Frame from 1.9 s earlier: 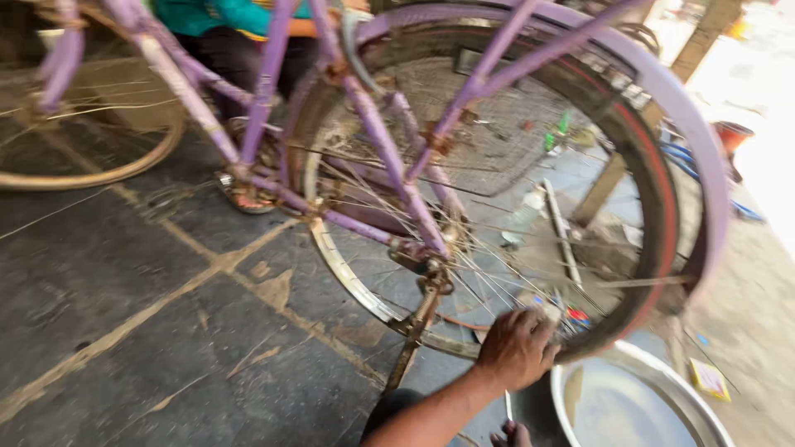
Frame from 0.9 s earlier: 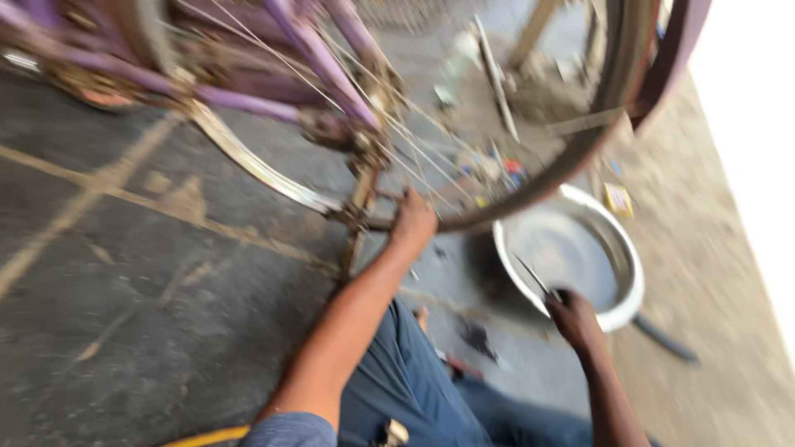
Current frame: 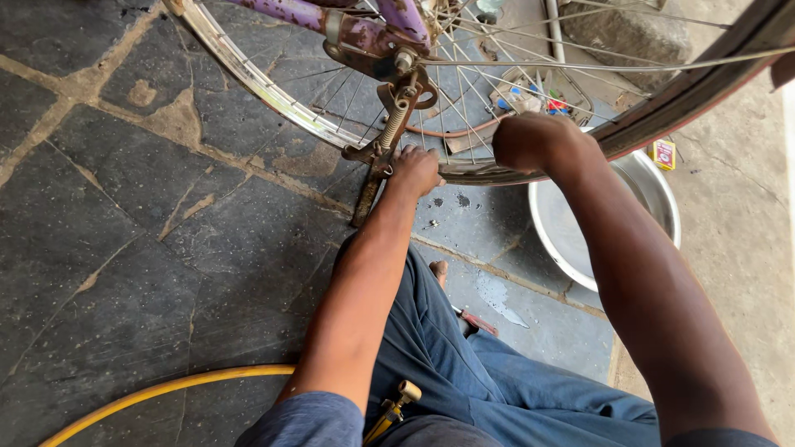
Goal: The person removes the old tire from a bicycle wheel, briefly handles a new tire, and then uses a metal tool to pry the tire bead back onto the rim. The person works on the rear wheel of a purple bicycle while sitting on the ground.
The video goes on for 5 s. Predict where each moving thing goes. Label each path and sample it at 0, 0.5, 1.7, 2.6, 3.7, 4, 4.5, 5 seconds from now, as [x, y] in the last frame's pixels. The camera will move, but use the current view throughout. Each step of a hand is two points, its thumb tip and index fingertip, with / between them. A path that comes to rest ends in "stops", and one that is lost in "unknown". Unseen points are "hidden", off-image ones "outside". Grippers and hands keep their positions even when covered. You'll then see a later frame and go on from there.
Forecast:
bicycle rear wheel with tire: [447, 62] [446, 62] [444, 34] [445, 77] [418, 9] outside [442, 34] [446, 46]
metal tire lever: [494, 209] [469, 200] [551, 239] hidden [519, 194] [527, 253] [537, 231] hidden
left hand: [443, 185]/[432, 158] [439, 187]/[428, 164] [470, 185]/[453, 162] [440, 187]/[425, 161] [436, 165]/[424, 139] [453, 176]/[443, 172] [490, 187]/[480, 144] [455, 187]/[441, 157]
right hand: [504, 152]/[506, 159] [462, 248]/[469, 218] [576, 257]/[575, 241] [460, 200]/[464, 199] [547, 211]/[545, 206] [539, 276]/[543, 268] [552, 262]/[555, 251] [525, 164]/[521, 168]

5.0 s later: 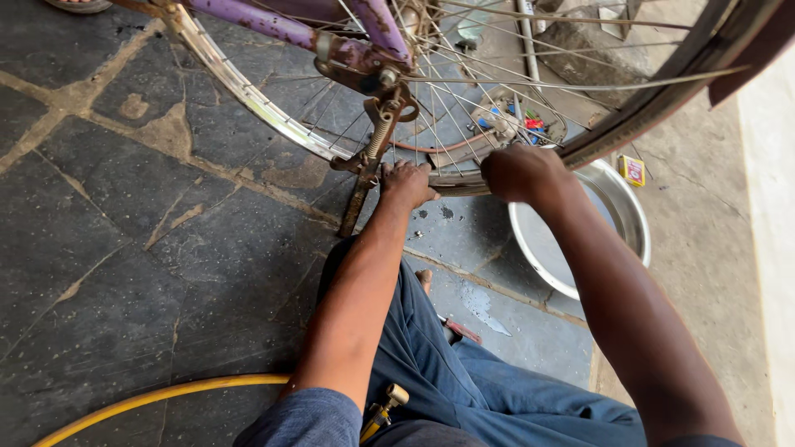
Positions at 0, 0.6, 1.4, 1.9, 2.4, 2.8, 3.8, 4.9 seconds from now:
bicycle rear wheel with tire: [429, 68] [427, 83] [420, 72] [402, 53] outside outside outside [404, 81]
metal tire lever: hidden hidden [483, 211] [452, 218] [445, 272] [560, 313] [496, 298] [432, 322]
left hand: [438, 200]/[425, 172] [434, 200]/[424, 175] [442, 197]/[427, 176] [424, 194]/[414, 177] [420, 188]/[413, 160] [470, 193]/[449, 204] [472, 150]/[487, 169] [408, 168]/[389, 169]
right hand: [501, 176]/[497, 181] [468, 163]/[463, 160] [502, 240]/[498, 209] [452, 243]/[456, 230] [452, 290]/[450, 277] [545, 316]/[546, 307] [500, 324]/[504, 312] [448, 349]/[451, 328]

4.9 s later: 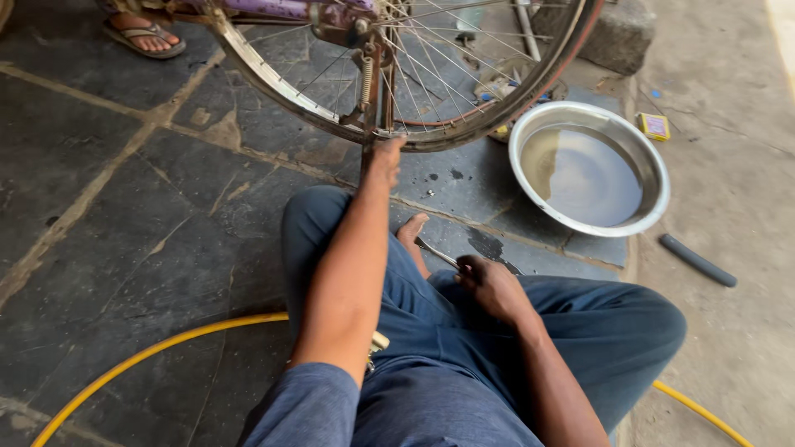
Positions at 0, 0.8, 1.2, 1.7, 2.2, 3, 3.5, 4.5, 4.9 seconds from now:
bicycle rear wheel with tire: [397, 56] [392, 77] [427, 81] [442, 63] [454, 93] [436, 78] [431, 62] stops
metal tire lever: [441, 256] [504, 227] [575, 201] [532, 160] [496, 163] [445, 168] [471, 179] hidden hidden
left hand: [410, 129]/[398, 138] [450, 140]/[411, 144] [431, 153]/[419, 180] [408, 129]/[415, 153] [393, 137]/[402, 135] [397, 138]/[406, 131] [409, 138]/[422, 143] [415, 132]/[424, 130] [426, 137]/[439, 134]
right hand: [457, 277]/[461, 263] [507, 248]/[512, 242] [580, 222]/[584, 215] [562, 175]/[555, 167] [485, 135]/[477, 133] [441, 202]/[452, 170] [454, 198]/[456, 198] [499, 188]/[501, 170] [499, 181]/[499, 174]

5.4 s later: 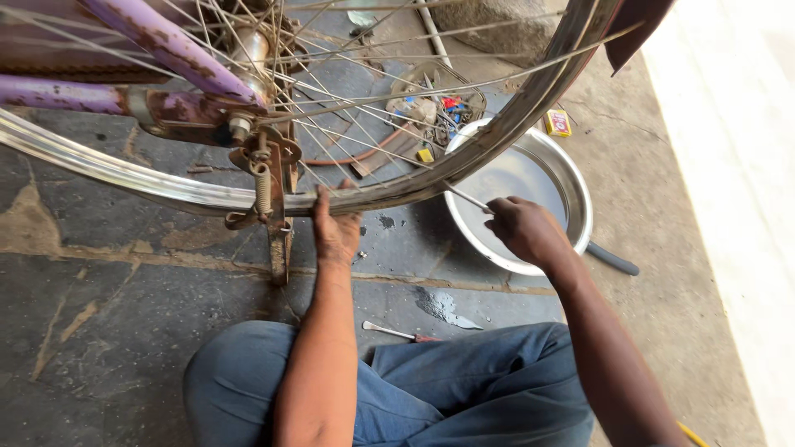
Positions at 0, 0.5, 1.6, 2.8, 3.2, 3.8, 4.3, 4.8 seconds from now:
bicycle rear wheel with tire: [298, 87] [295, 39] [302, 24] [335, 116] [334, 101] [318, 92] [320, 91] [304, 85]
metal tire lever: [470, 200] [496, 207] hidden hidden [369, 223] [375, 225] [406, 220] [564, 213]
left hand: [318, 189]/[330, 187] [316, 179]/[325, 170] [290, 177]/[293, 150] [311, 185]/[310, 170] [311, 181]/[305, 168] [305, 182]/[300, 171] [324, 184]/[331, 173] [334, 177]/[342, 180]
right hand: [490, 229]/[491, 217] [494, 238]/[503, 235] [403, 167]/[398, 152] [349, 210]/[353, 210] [373, 264]/[375, 241] [380, 259]/[386, 234] [407, 242]/[411, 213] [544, 236]/[555, 225]

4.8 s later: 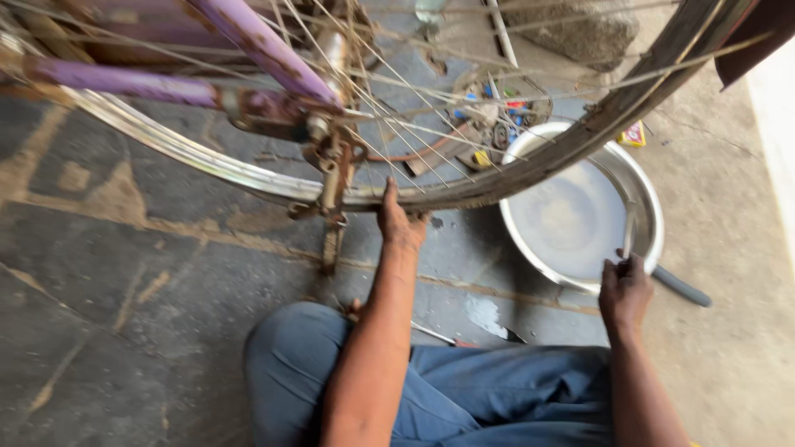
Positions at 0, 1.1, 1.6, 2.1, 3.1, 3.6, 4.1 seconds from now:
bicycle rear wheel with tire: [366, 87] outside outside outside outside outside outside
metal tire lever: [627, 236] [423, 204] [415, 151] [376, 157] [414, 215] [447, 210] [515, 177]
left hand: [387, 179]/[393, 181] [350, 159]/[352, 151] [348, 157]/[352, 151] [351, 164]/[358, 153] [352, 161]/[355, 154] [369, 167]/[397, 153] [375, 167]/[405, 171]
right hand: [602, 258]/[615, 247] [449, 198]/[442, 195] [446, 171]/[451, 175] [415, 164]/[403, 159] [397, 226]/[402, 209] [387, 193]/[394, 174] [502, 183]/[523, 170]

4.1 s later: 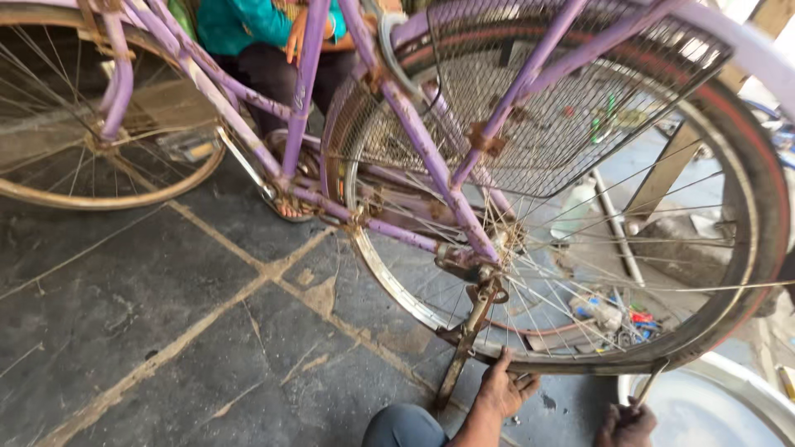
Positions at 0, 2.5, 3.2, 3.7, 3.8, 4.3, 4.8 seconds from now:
bicycle rear wheel with tire: [540, 211] [523, 257] [536, 292] [541, 292] [543, 293] [549, 298] [538, 293]
metal tire lever: [646, 386] outside [557, 365] [513, 326] [510, 325] [524, 357] [540, 392]
left hand: [506, 333]/[531, 345] [497, 342]/[491, 317] [487, 333]/[495, 329] [491, 339]/[494, 328] [488, 339]/[495, 327] [484, 338]/[499, 328] [501, 341]/[512, 332]
right hand: [631, 388]/[655, 382] outside [587, 381]/[583, 380] [551, 346]/[552, 348] [542, 344]/[546, 344] [521, 355]/[524, 358] [534, 437]/[535, 401]

